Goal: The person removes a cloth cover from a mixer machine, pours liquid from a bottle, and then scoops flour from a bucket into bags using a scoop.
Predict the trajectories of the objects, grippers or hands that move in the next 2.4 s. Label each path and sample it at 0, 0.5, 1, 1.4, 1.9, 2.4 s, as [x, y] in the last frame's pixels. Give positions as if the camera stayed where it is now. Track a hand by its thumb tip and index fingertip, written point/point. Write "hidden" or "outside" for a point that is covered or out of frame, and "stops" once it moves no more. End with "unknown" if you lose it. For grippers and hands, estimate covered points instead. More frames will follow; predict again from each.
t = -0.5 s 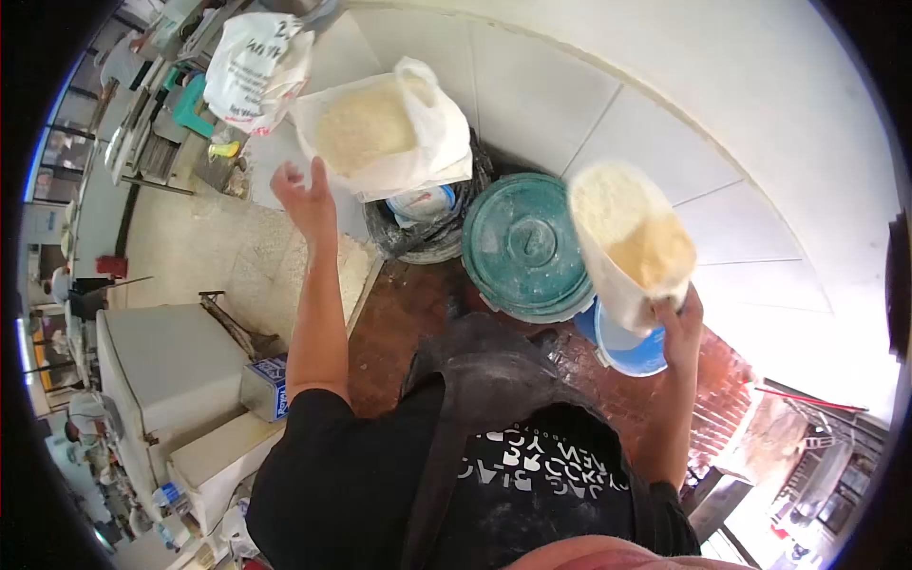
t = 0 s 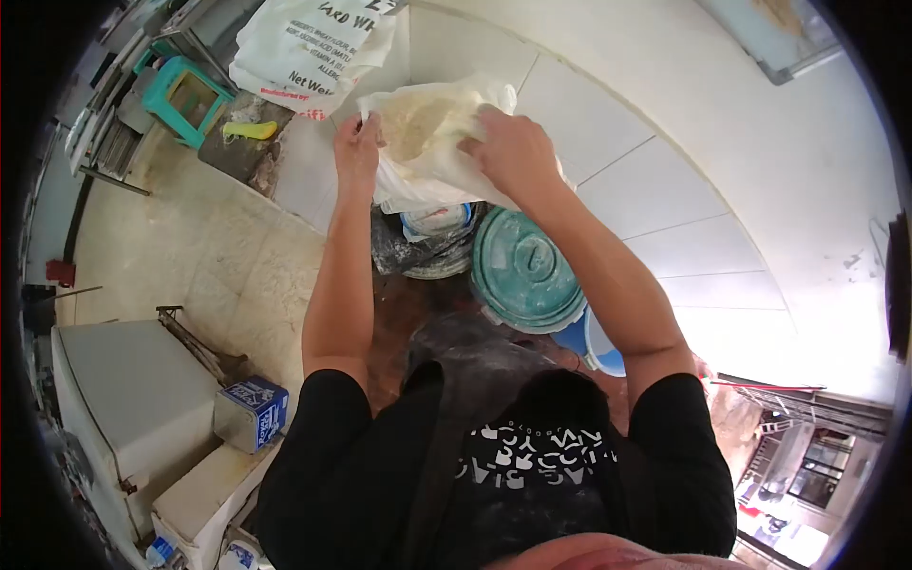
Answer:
white plastic scoop: [459, 128] [468, 97] [478, 92] [661, 282] [636, 335] hidden
plain white plastic bag of flour: [428, 150] [432, 143] [434, 149] [452, 153] [469, 148] [440, 132]
left hand: [376, 116]/[380, 124] [381, 116]/[384, 107] [380, 112]/[383, 109] [377, 123]/[373, 114] [395, 137]/[388, 132] [438, 147]/[433, 115]
right hand: [472, 143]/[485, 128] [476, 105]/[469, 108] [525, 108]/[529, 90] [678, 285]/[681, 287] [632, 248]/[645, 235] [433, 103]/[443, 92]

